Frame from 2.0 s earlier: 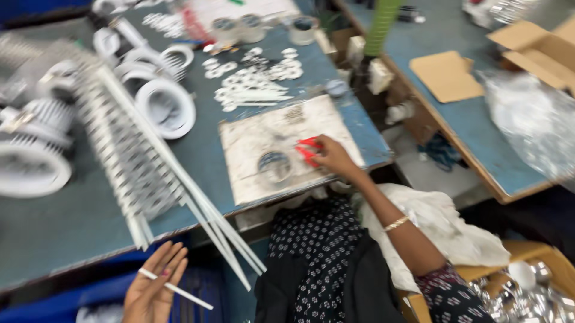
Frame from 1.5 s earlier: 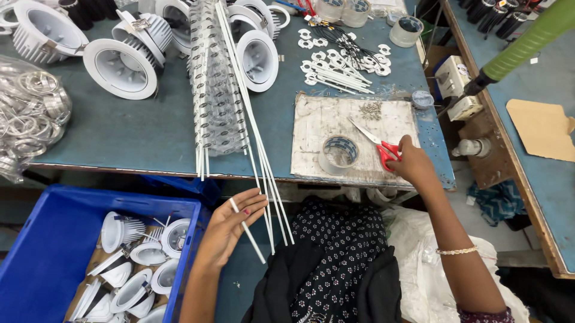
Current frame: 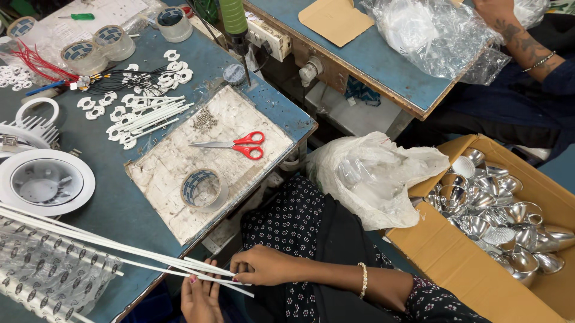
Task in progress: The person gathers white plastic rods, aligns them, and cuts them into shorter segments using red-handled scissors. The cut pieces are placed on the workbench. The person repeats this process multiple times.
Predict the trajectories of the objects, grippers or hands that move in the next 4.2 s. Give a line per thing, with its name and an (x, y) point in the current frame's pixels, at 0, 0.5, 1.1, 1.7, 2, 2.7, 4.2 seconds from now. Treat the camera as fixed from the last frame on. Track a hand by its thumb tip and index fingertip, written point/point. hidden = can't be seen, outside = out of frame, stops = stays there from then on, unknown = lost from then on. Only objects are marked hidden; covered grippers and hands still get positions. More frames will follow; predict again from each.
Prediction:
bundle of long white plastic rods: (126, 249) (128, 253) (118, 253) (110, 254) (107, 255) (101, 240) (85, 259)
short white plastic rod: (210, 266) (210, 266) (217, 280) (221, 283) (218, 287) (224, 276) (226, 275)
left hand: (192, 277)/(195, 265) (199, 276)/(202, 267) (198, 277)/(196, 266) (202, 278)/(198, 266) (199, 280)/(195, 268) (227, 282)/(227, 270) (230, 277)/(234, 265)
right hand: (237, 282)/(237, 277) (235, 280)/(238, 276) (234, 290)/(237, 293) (238, 297)/(243, 302) (238, 306)/(235, 314) (239, 300)/(242, 302) (251, 314)/(228, 272)

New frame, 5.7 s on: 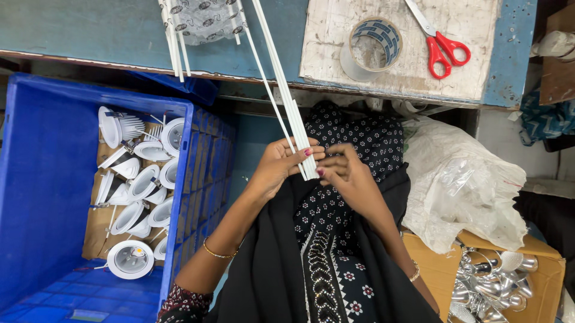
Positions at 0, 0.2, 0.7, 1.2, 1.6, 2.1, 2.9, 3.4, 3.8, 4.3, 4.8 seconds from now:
bundle of long white plastic rods: (282, 85) (281, 87) (279, 73) (278, 67) (279, 75) (288, 89) (287, 92) (288, 95) (273, 83) (253, 71) (251, 70)
short white plastic rod: (305, 139) (305, 139) (306, 136) (306, 138) (305, 141) (310, 146) (310, 148) (309, 148) (304, 147) (278, 138) (277, 137)
left hand: (309, 149)/(315, 141) (308, 151)/(313, 142) (308, 146)/(317, 139) (308, 149)/(315, 144) (307, 147)/(315, 144) (312, 153)/(320, 149) (312, 155)/(321, 151) (312, 156)/(321, 153) (305, 155)/(312, 152) (279, 152)/(283, 148) (278, 149)/(281, 146)
right hand: (322, 170)/(325, 153) (317, 170)/(308, 175) (312, 169)/(304, 177) (309, 173)/(304, 180) (310, 181)/(311, 179) (307, 192)/(321, 146) (303, 196)/(319, 149) (300, 198)/(318, 147) (320, 175)/(314, 177) (283, 176)/(275, 177) (283, 177)/(277, 178)

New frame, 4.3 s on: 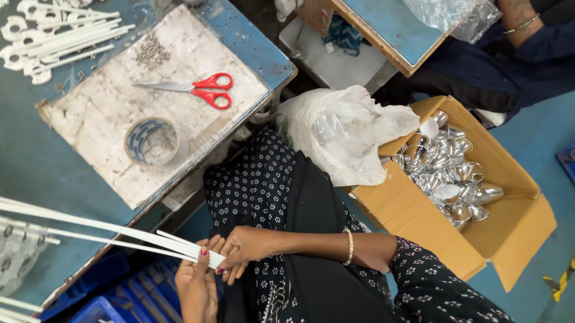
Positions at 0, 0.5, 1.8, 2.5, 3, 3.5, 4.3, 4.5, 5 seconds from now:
red-handled scissors: (192, 89) (192, 89) (192, 89) (192, 89) (192, 89) (192, 89) (192, 91) (197, 91) (253, 143)
bundle of long white plastic rods: (112, 231) (111, 232) (40, 211) (46, 208) (51, 211) (57, 214) (69, 213) (68, 213) (81, 219)
short white plastic rod: (190, 245) (190, 245) (201, 237) (206, 236) (205, 237) (206, 239) (217, 243) (218, 245) (223, 251)
left hand: (204, 251)/(207, 243) (203, 248)/(206, 241) (172, 232)/(180, 224) (177, 232)/(186, 223) (178, 233)/(188, 224) (177, 234)/(186, 227) (187, 235)/(196, 231) (188, 237)/(197, 232) (194, 243)/(202, 239)
right hand: (222, 267)/(220, 272) (222, 267)/(222, 271) (232, 253)/(234, 257) (234, 253)/(237, 256) (235, 255)/(237, 259) (232, 252)/(236, 257) (223, 98)/(224, 84) (225, 101)/(229, 87) (270, 168)/(265, 164)

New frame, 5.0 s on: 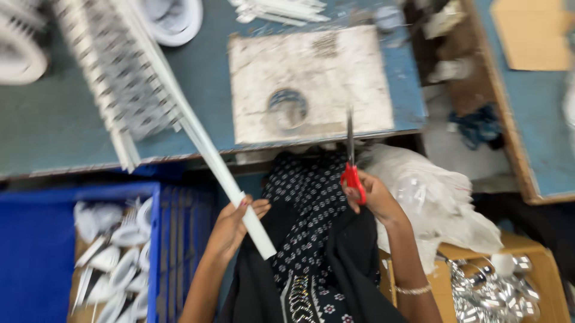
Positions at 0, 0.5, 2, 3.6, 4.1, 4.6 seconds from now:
red-handled scissors: (350, 161) (298, 208) (280, 214) (277, 227) (287, 230) (299, 222)
bundle of long white plastic rods: (193, 126) (234, 171) (232, 176) hidden hidden (184, 117)
short white plastic rod: (260, 224) (273, 244) (272, 256) hidden hidden hidden
left hand: (245, 201)/(252, 203) (262, 218)/(271, 224) (262, 230)/(270, 235) unknown
right hand: (345, 190)/(341, 184) (324, 221)/(312, 217) (310, 220)/(313, 200) (290, 239)/(304, 225) (296, 241)/(310, 227) (325, 234)/(335, 220)

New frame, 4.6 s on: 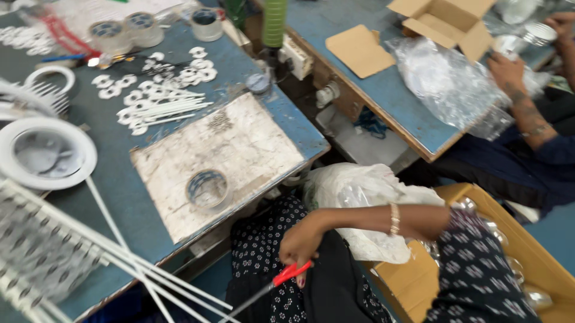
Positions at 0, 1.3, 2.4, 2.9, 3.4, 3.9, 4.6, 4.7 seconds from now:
red-handled scissors: (271, 284) (244, 162) (238, 160) (240, 159) (244, 157) stops
bundle of long white plastic rods: (117, 251) (117, 251) (117, 251) (117, 251) (117, 251) (117, 251) (161, 249) (163, 247)
short white plastic rod: hidden hidden hidden hidden (193, 290) (219, 273) (229, 251) (232, 249)
right hand: (302, 281)/(305, 262) (261, 172)/(264, 159) (256, 171)/(260, 159) (260, 164)/(263, 152) (261, 162)/(261, 158) (241, 276)/(237, 278) (242, 261)/(242, 264) (242, 260)/(242, 263)

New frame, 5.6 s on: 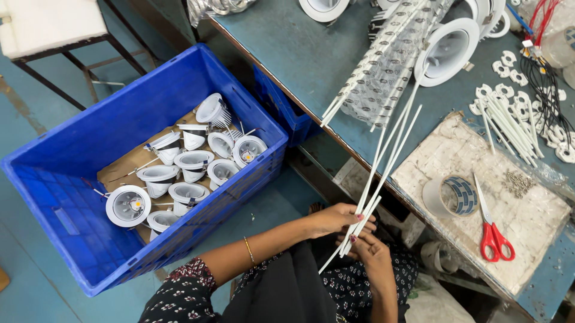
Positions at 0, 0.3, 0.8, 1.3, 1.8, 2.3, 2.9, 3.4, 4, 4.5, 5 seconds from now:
bundle of long white plastic rods: (382, 170) (381, 170) (377, 171) (379, 180) (369, 191) (360, 202) (355, 204) (384, 195) (432, 219) (393, 229) (497, 210)
short white plastic rod: (362, 225) (361, 226) (356, 230) (356, 229) (337, 242) (319, 263) (311, 262) (323, 262) (371, 281) (365, 296) (380, 270)
left hand: (363, 217)/(372, 220) (361, 222)/(370, 222) (355, 228)/(367, 220) (356, 221)/(365, 219) (337, 236)/(346, 236) (319, 257)/(327, 261) (310, 262)/(316, 263) (323, 265)/(331, 264) (385, 254)/(393, 253) (378, 150)/(394, 157) (451, 232)/(462, 215)
right hand: (356, 238)/(347, 232) (352, 237)/(345, 233) (347, 239)/(339, 237) (345, 240)/(334, 244) (325, 251)/(315, 260) (305, 277)/(299, 278) (297, 286)/(292, 278) (305, 282)/(303, 276) (353, 295)/(345, 291) (358, 311)/(354, 310) (362, 280)/(355, 275)

